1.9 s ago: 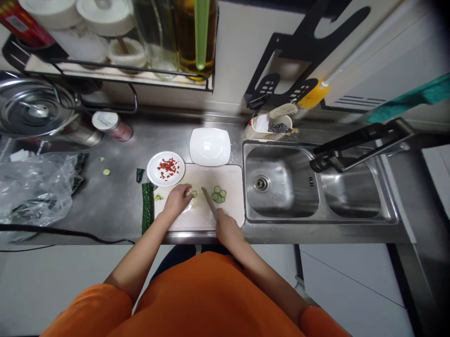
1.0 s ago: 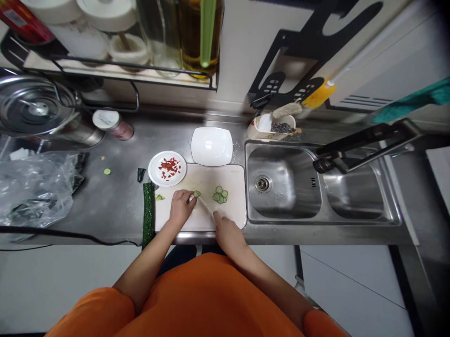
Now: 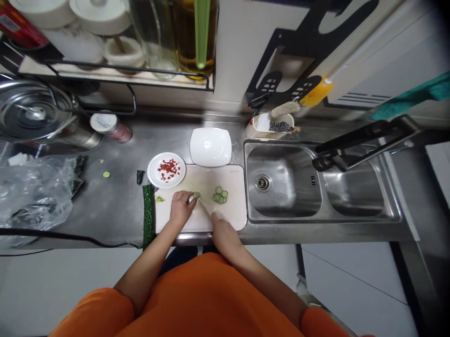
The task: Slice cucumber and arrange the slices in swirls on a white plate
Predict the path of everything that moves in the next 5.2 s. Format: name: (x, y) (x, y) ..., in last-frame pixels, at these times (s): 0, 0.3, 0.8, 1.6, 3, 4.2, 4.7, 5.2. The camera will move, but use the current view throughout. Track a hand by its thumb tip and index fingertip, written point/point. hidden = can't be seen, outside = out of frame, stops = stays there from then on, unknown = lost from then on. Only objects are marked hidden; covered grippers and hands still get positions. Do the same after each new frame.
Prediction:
kitchen knife: (207, 210) (212, 213) (217, 214) (217, 217) (211, 210) (212, 213) (216, 217) (217, 218)
cucumber slice: (196, 195) (197, 195) (180, 190) (180, 190) (180, 190) (180, 190) hidden hidden
cucumber slice: hidden hidden hidden (217, 193) (199, 196) (199, 195) (180, 191) (180, 190)
left hand: (194, 198)/(194, 193) (195, 197)/(194, 196) (177, 192)/(177, 191) (213, 198)/(219, 196) (197, 198)/(198, 193) (197, 198)/(197, 195) (179, 191)/(177, 192) (208, 195)/(208, 193)
right hand: (221, 228)/(213, 220) (230, 235)/(220, 226) (235, 236)/(226, 229) (235, 235)/(226, 230) (223, 226)/(216, 220) (229, 234)/(221, 226) (236, 239)/(226, 231) (236, 238)/(226, 233)

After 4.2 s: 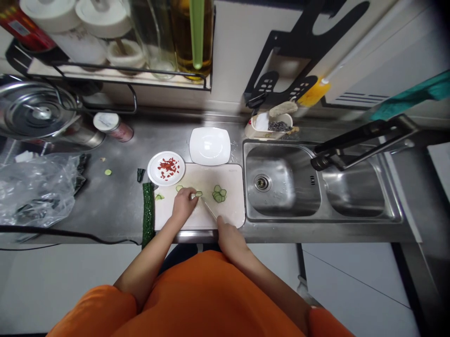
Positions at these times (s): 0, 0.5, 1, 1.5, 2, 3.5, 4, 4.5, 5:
kitchen knife: (211, 211) (215, 215) (215, 216) (218, 217) (216, 215) (209, 208) (208, 208) (208, 209) (213, 213)
cucumber slice: (198, 194) (180, 189) (179, 189) (179, 189) (179, 189) (179, 189) (179, 189) (179, 189) hidden
cucumber slice: hidden hidden hidden (218, 194) (208, 194) (198, 194) (198, 194) (199, 194) (187, 191)
left hand: (196, 196)/(196, 193) (179, 189)/(177, 190) (206, 194)/(207, 191) (216, 198)/(217, 197) (210, 194)/(209, 193) (196, 197)/(196, 192) (196, 197)/(196, 192) (196, 196)/(196, 193) (187, 192)/(185, 192)
right hand: (227, 231)/(219, 224) (234, 237)/(224, 229) (233, 236)/(224, 231) (233, 236)/(225, 231) (234, 236)/(225, 229) (223, 226)/(215, 218) (222, 225)/(215, 219) (221, 229)/(214, 221) (232, 236)/(222, 227)

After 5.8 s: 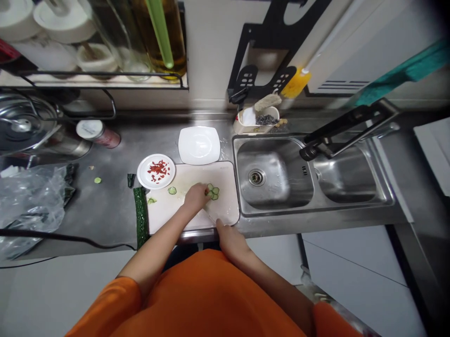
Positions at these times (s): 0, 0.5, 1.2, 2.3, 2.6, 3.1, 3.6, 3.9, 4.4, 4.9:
kitchen knife: (211, 216) (211, 216) (210, 210) (199, 207) (199, 207) (205, 213) (207, 213) stops
cucumber slice: (210, 188) (210, 188) (190, 195) (190, 195) (190, 195) (190, 195) (175, 190) stops
left hand: (208, 195)/(207, 194) (207, 196)/(209, 192) (188, 194)/(188, 194) (188, 198)/(187, 193) (188, 198)/(187, 193) (188, 197)/(188, 192) (174, 191)/(173, 191) (172, 190)/(173, 187) (208, 188)/(211, 184) (207, 188)/(210, 188)
right hand: (227, 233)/(219, 229) (227, 234)/(219, 228) (230, 232)/(220, 222) (212, 223)/(206, 215) (212, 222)/(206, 217) (222, 233)/(214, 225) (227, 235)/(217, 226) stops

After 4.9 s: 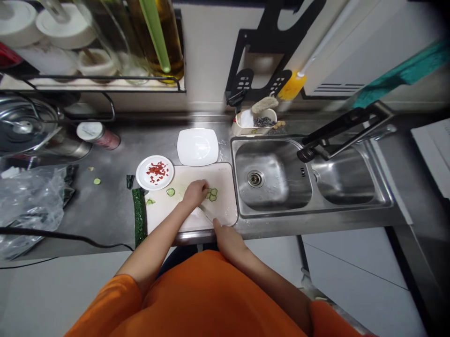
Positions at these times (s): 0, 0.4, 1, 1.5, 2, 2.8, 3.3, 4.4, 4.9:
kitchen knife: (208, 214) (208, 209) (202, 209) (199, 208) (199, 209) (205, 211) (204, 212) (207, 215) (205, 210)
cucumber slice: (208, 190) (190, 196) (189, 196) (189, 196) (189, 196) (173, 192) hidden (170, 191) (170, 191)
cucumber slice: (206, 194) (206, 194) (206, 194) (206, 194) (206, 194) (206, 194) (206, 194) (207, 195) (190, 195)
left hand: (206, 189)/(208, 189) (187, 194)/(188, 194) (187, 199)/(187, 194) (187, 200)/(187, 194) (187, 199)/(187, 193) (172, 193)/(172, 193) (185, 192)/(187, 188) (204, 196)/(207, 193) (190, 194)/(192, 195)
right hand: (224, 235)/(215, 226) (226, 232)/(217, 223) (216, 225)/(209, 217) (212, 223)/(206, 217) (212, 225)/(206, 219) (224, 233)/(214, 224) (223, 232)/(214, 226) (222, 232)/(214, 224) (223, 233)/(214, 222)

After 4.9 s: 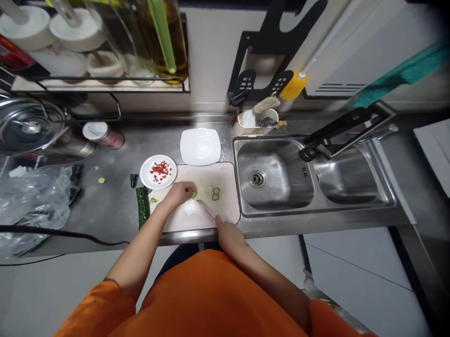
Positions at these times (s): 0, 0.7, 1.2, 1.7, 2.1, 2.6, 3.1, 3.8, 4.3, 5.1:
kitchen knife: (208, 209) (206, 206) (200, 207) (199, 206) (199, 207) (199, 207) (202, 209) (208, 213) (209, 210) (212, 212)
cucumber slice: (193, 194) (190, 195) (191, 195) (191, 194) (191, 194) (191, 194) (192, 194) (187, 193) (182, 192) (173, 191)
left hand: (193, 193)/(195, 194) (188, 199)/(188, 195) (188, 198)/(189, 193) (188, 198)/(189, 196) (188, 198)/(189, 194) (188, 198)/(189, 193) (189, 198)/(190, 193) (185, 193)/(185, 195) (177, 189)/(179, 187) (213, 191)/(214, 191)
right hand: (226, 231)/(217, 220) (220, 227)/(213, 217) (213, 224)/(207, 217) (213, 224)/(207, 218) (211, 225)/(206, 217) (211, 224)/(206, 217) (215, 228)/(209, 222) (227, 234)/(218, 227) (227, 231)/(218, 224) (226, 228)/(219, 223)

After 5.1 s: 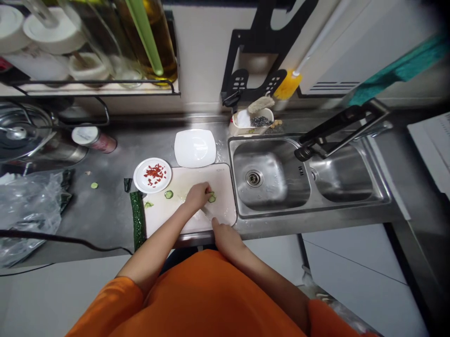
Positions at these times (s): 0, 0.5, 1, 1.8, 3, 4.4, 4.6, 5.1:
kitchen knife: (208, 214) (204, 211) (205, 210) (196, 208) (201, 213) (206, 218) (205, 215) (205, 208)
cucumber slice: (210, 193) (186, 194) (185, 195) (186, 196) (186, 198) (168, 194) stops
cucumber slice: (212, 198) (212, 198) (212, 198) (212, 198) (212, 198) (212, 199) (204, 195) (187, 195)
left hand: (209, 193)/(209, 193) (183, 194)/(191, 191) (184, 198)/(184, 192) (184, 199)/(184, 193) (184, 198)/(183, 198) (211, 199)/(212, 199) (201, 195)/(202, 195) (185, 197)/(186, 192)
right hand: (222, 231)/(215, 225) (223, 230)/(214, 221) (221, 229)/(214, 221) (209, 223)/(204, 217) (219, 232)/(212, 225) (218, 231)/(211, 226) (219, 232)/(212, 226) (219, 227)/(212, 220)

